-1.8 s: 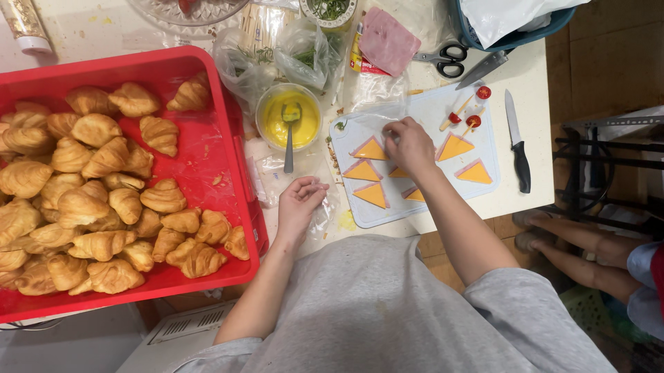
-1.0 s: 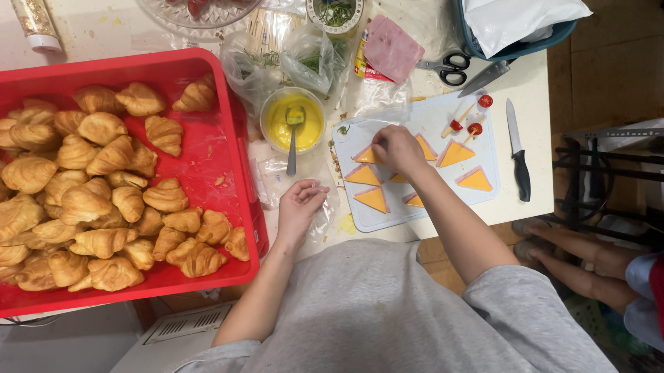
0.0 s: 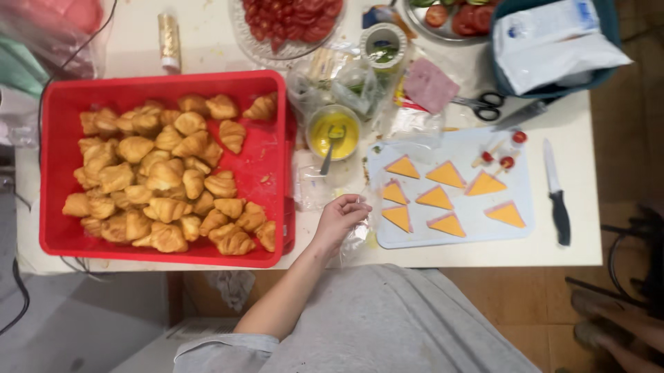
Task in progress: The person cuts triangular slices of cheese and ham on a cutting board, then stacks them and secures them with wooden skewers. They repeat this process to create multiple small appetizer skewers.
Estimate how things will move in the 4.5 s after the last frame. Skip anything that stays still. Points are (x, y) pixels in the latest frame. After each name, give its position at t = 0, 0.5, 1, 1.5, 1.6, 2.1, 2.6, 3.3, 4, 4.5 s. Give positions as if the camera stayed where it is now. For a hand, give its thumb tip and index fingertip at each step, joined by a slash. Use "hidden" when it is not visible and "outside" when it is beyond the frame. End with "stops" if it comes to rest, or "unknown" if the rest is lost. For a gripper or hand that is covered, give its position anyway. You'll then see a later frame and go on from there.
clear plastic wrapper: (355, 230) (402, 239) (459, 249) (531, 228) (508, 218) hidden hidden (419, 215) (500, 141) (546, 194)
clear plastic wrapper: (313, 184) (313, 184) (313, 184) (313, 184) (313, 184) (313, 184) (315, 188) (398, 212) hidden hidden
left hand: (362, 210)/(361, 199) (409, 223)/(405, 209) (468, 230)/(462, 214) (541, 224)/(531, 215) (524, 215)/(512, 203) (375, 184)/(367, 172) (340, 193)/(338, 184) (394, 210)/(383, 197) (465, 123)/(469, 113) (464, 107)/(462, 106)
right hand: (543, 190)/(548, 177) outside outside (526, 243)/(540, 214) (511, 230)/(507, 219) (472, 123)/(478, 121) (464, 106)/(467, 101) (436, 202)/(421, 196) (504, 122)/(509, 120) (563, 170)/(551, 169)

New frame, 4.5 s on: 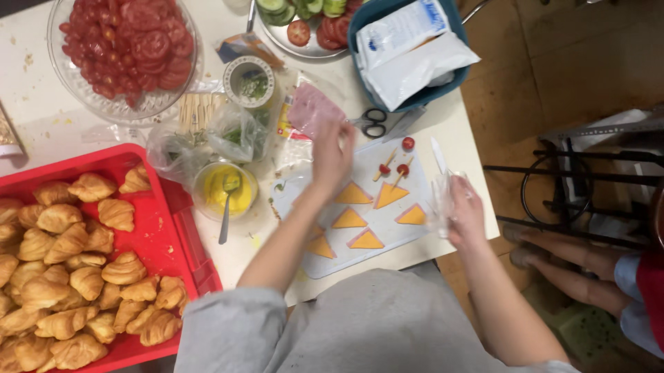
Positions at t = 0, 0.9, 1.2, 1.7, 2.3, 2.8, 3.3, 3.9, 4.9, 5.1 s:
clear plastic wrapper: (444, 203) (652, 177) outside outside outside (603, 13) (550, 26) (554, 41) (536, 49) (531, 47)
ham slices on plastic packet: (312, 112) (312, 112) (312, 112) (312, 112) (312, 112) (312, 112) (312, 112) (346, 117) (331, 134) (321, 136)
left hand: (351, 134)/(349, 133) (610, 172)/(604, 162) (389, 141)/(373, 133) (339, 184)/(337, 185) outside (381, 175)/(365, 182) (363, 179)/(359, 182) (330, 165)/(328, 163) (329, 172)/(316, 165) (323, 171)/(288, 180)
right hand: (453, 179)/(446, 175) (656, 159)/(649, 161) outside outside/(663, 39) outside/(653, 7) outside (537, 10)/(530, 14) (541, 27)/(532, 30) (526, 34)/(522, 37) (522, 31)/(516, 36)

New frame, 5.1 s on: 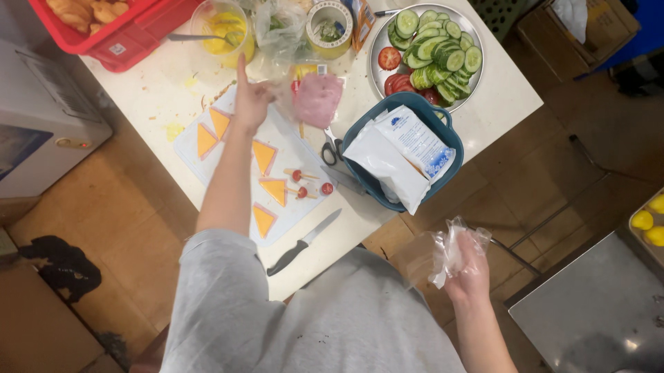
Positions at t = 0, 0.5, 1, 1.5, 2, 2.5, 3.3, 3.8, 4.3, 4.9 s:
clear plastic wrapper: (451, 252) (447, 257) (456, 303) outside outside outside outside outside outside outside
left hand: (271, 99)/(247, 61) (301, 92)/(300, 87) (455, 106)/(455, 118) outside outside outside outside outside outside outside
right hand: (463, 236)/(458, 234) (459, 239)/(454, 236) (477, 289)/(471, 281) outside outside outside outside outside outside outside

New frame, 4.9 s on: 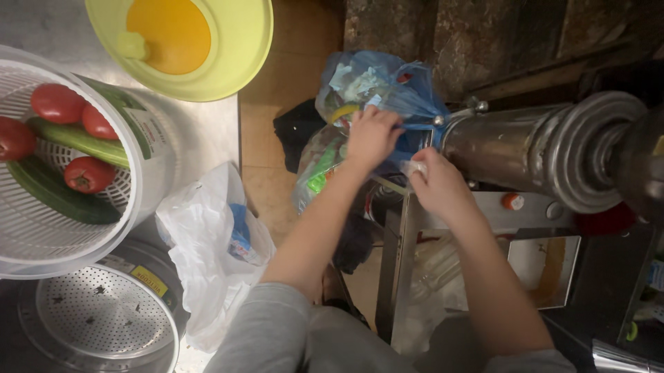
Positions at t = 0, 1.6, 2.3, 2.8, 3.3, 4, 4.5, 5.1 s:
left hand: (400, 131)/(399, 121) (357, 206)/(367, 210) (482, 285)/(473, 248) unknown
right hand: (416, 170)/(420, 156) (374, 206)/(378, 214) (461, 165)/(455, 167) outside outside outside outside outside

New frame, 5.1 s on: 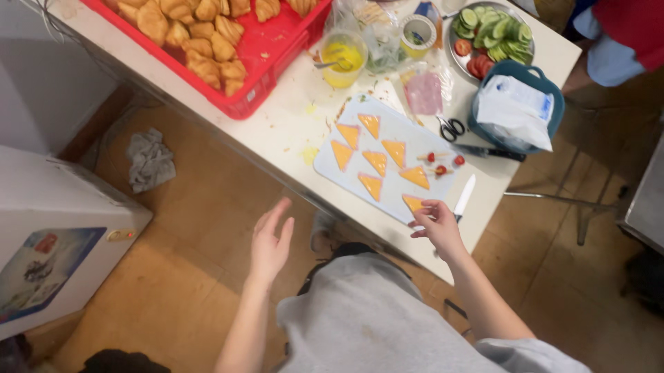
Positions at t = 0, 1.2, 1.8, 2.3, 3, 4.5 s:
clear bag of wooden skewers: (371, 13) (371, 13) (371, 13) (371, 13) (371, 13) outside
left hand: (287, 221)/(286, 203) (316, 92)/(326, 89) (364, 33)/(365, 13) outside outside (365, 14)/(372, 11)
right hand: (419, 213)/(418, 211) (351, 193)/(352, 193) (413, 164)/(409, 164) (404, 174)/(400, 175) (446, 178)/(444, 179) outside

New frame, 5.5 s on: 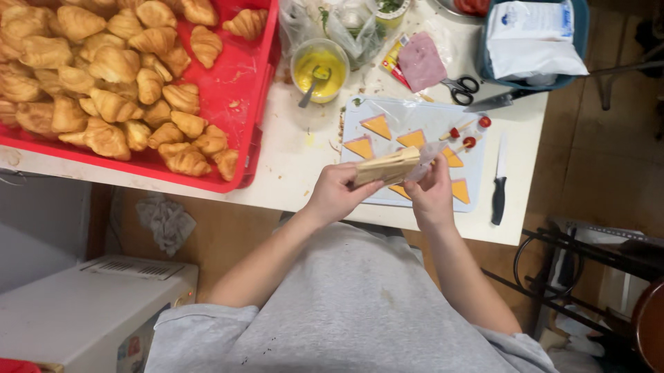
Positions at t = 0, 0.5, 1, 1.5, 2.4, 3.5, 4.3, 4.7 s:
clear bag of wooden skewers: (389, 166) (407, 193) (390, 167) (351, 167) (288, 141) stops
single wooden skewer: hidden hidden hidden hidden hidden (315, 176) (377, 181) (387, 188)
left hand: (379, 188)/(377, 179) (397, 177)/(387, 181) (383, 188)/(371, 187) (306, 164)/(306, 175) (277, 176)/(269, 167) (285, 176)/(291, 175) (344, 178)/(362, 158) (355, 181)/(368, 162)
right hand: (404, 180)/(420, 150) (420, 191)/(420, 183) (396, 169)/(384, 154) (368, 156)/(354, 154) (298, 125)/(308, 105) (313, 167)/(319, 176) (383, 179)/(374, 176) (385, 187)/(379, 184)

